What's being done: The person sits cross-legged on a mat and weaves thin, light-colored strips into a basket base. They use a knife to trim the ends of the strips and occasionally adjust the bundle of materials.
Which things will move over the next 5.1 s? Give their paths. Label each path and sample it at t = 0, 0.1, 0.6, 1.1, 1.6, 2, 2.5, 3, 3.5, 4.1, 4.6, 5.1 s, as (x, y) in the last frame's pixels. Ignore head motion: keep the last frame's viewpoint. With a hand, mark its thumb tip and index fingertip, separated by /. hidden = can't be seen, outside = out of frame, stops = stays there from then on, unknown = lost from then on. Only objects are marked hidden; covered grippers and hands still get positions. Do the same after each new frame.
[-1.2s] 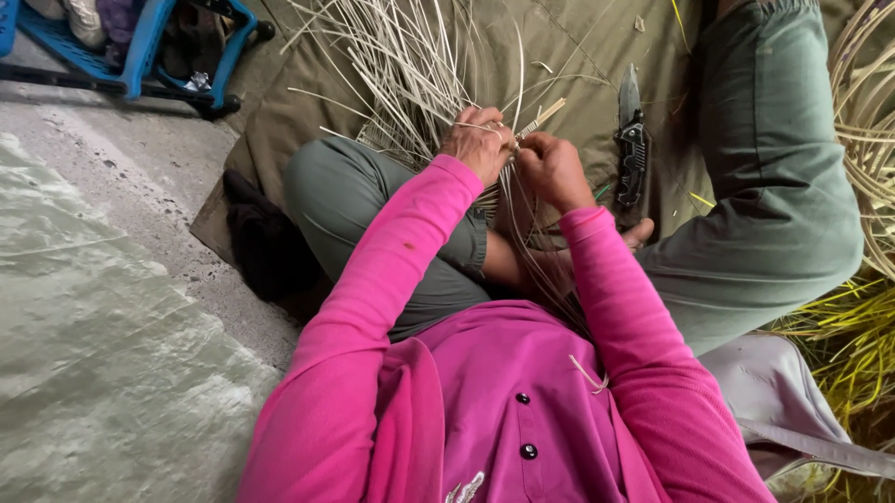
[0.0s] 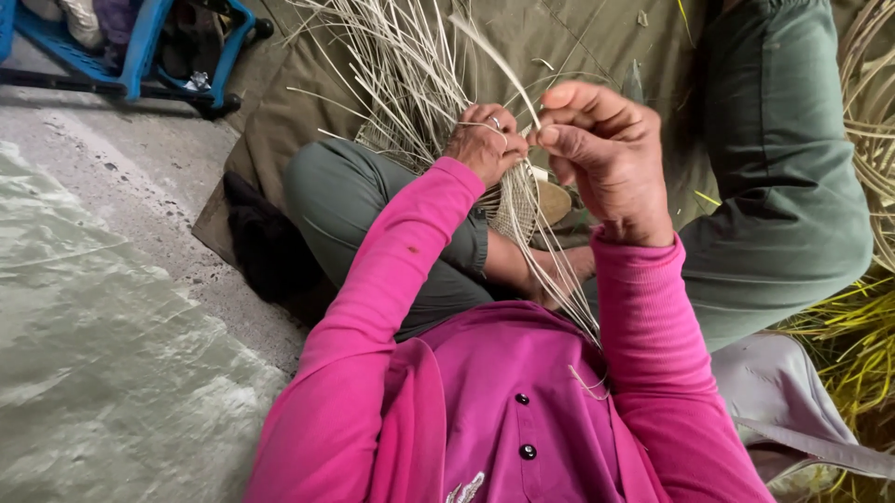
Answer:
thin pale weaving strip: (515, 81) (546, 75) (529, 82) (567, 89) (553, 140) (592, 110) (504, 75) (497, 77) (494, 74) (525, 75) (523, 81) (533, 135)
left hand: (521, 161)/(518, 157) (515, 159)/(515, 156) (506, 144)/(501, 142) (512, 148)/(507, 150) (507, 153)/(513, 137) (508, 149)/(520, 138) (515, 148)/(510, 149) (513, 146)/(508, 149) (509, 143)/(507, 145) (511, 146)/(502, 149) (498, 143)/(509, 117) (493, 143)/(498, 137)
right hand: (548, 117)/(551, 96) (550, 114)/(541, 108) (514, 149)/(516, 150) (526, 143)/(518, 141) (517, 144)/(524, 136) (632, 85)/(649, 85) (529, 144)/(524, 142) (521, 149)/(515, 151) (513, 148)/(513, 147) (525, 141)/(514, 139) (516, 142)/(520, 133) (550, 116)/(562, 112)

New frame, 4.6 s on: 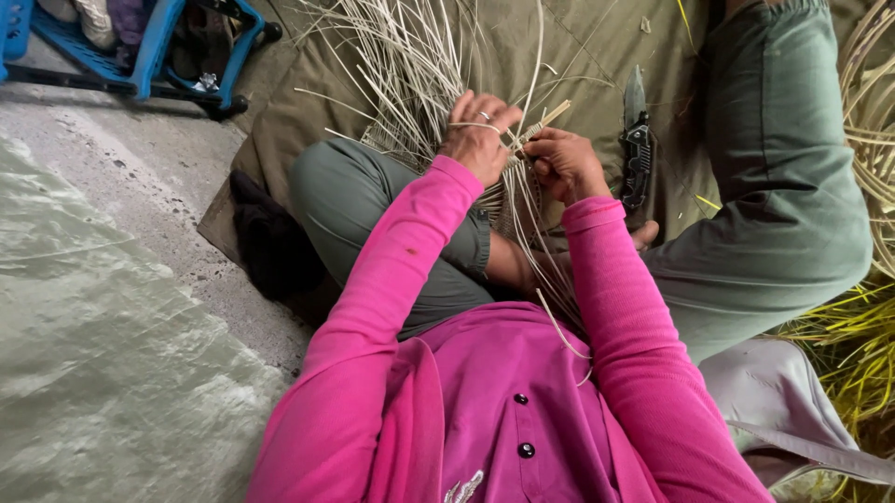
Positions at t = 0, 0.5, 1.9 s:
thin pale weaving strip: (533, 87) (542, 140) (532, 193)
left hand: (507, 148)/(518, 122) (503, 147)/(507, 141) (488, 176)/(480, 184)
right hand: (525, 147)/(528, 138) (559, 122)/(571, 118) (522, 153)/(517, 151)

